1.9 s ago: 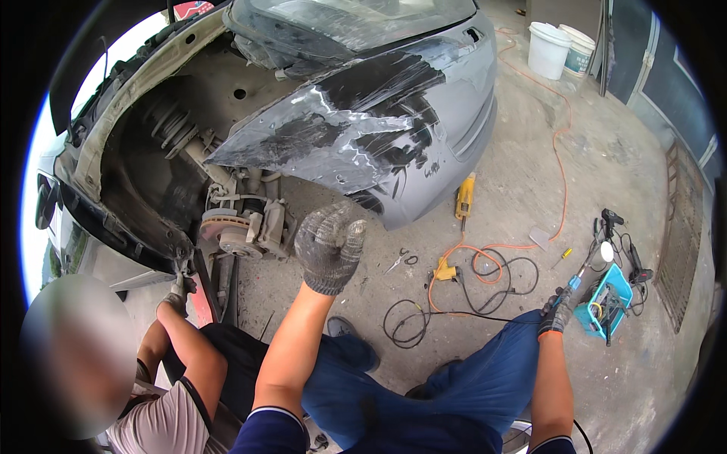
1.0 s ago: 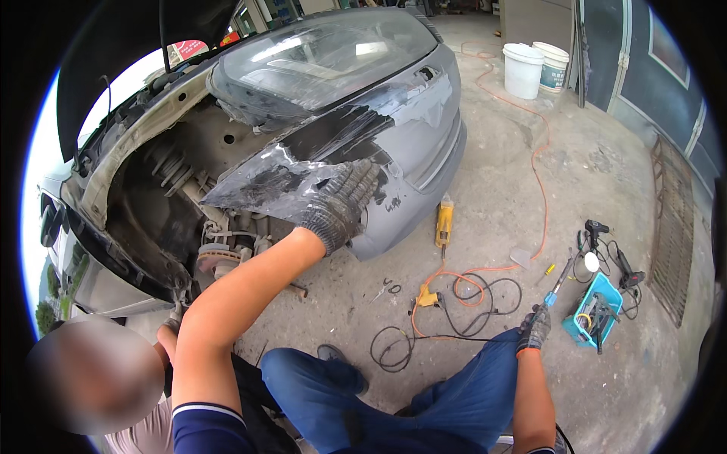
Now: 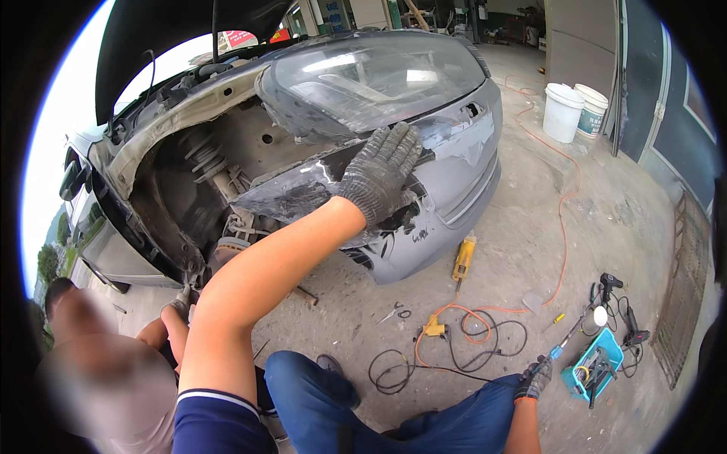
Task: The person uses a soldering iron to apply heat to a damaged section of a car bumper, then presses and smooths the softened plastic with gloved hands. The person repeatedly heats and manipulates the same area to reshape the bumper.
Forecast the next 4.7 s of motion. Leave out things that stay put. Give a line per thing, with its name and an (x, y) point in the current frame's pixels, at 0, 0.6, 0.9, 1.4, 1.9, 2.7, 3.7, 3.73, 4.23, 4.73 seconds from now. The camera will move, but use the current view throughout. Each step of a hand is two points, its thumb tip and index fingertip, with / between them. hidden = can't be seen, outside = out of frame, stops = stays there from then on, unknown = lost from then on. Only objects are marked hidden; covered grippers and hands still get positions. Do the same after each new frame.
soldering iron with blue handle: (557, 352) (558, 345) (558, 343) (559, 342) (559, 342) (559, 343) (544, 338) stops
left hand: (414, 193)/(417, 142) (337, 210)/(321, 162) (287, 169)/(288, 153) (292, 190)/(305, 178) (298, 191)/(306, 179) (293, 195)/(302, 183) (305, 174)/(307, 179) (304, 174)/(306, 179) (310, 172)/(321, 161) (320, 182)/(320, 142)
right hand: (550, 360)/(541, 358) (553, 352)/(544, 353) (553, 348)/(543, 350) (553, 348)/(544, 351) (552, 348)/(543, 351) (556, 349)/(546, 352) (540, 344)/(532, 349) stops

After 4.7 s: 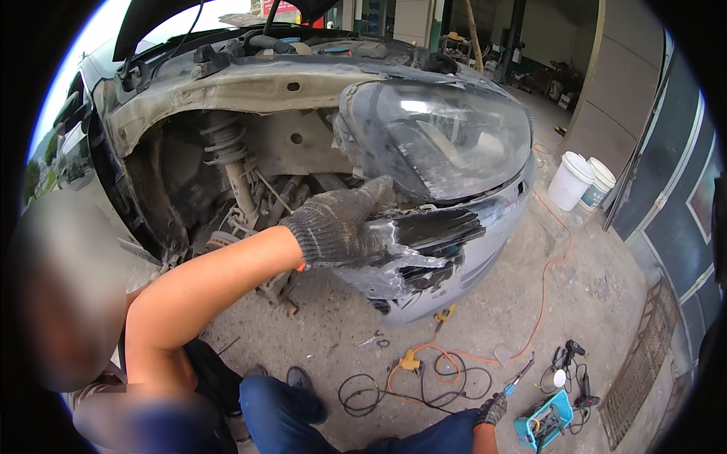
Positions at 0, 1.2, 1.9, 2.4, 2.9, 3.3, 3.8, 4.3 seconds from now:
soldering iron with blue handle: (510, 388) (511, 383) (516, 383) (514, 383) (516, 383) (550, 368) (410, 321) (386, 296)
left hand: (382, 237)/(388, 189) (298, 245)/(299, 228) (298, 241)/(295, 231) (274, 225)/(303, 226) (301, 241)/(317, 261) (332, 296)/(339, 308) (320, 284)/(329, 292) (323, 283)/(333, 287)
right hand: (505, 393)/(496, 396) (508, 388)/(498, 392) (510, 388)/(500, 390) (505, 388)/(500, 394) (513, 390)/(503, 390) (538, 380)/(535, 369) (403, 360)/(417, 340) (383, 338)/(401, 320)

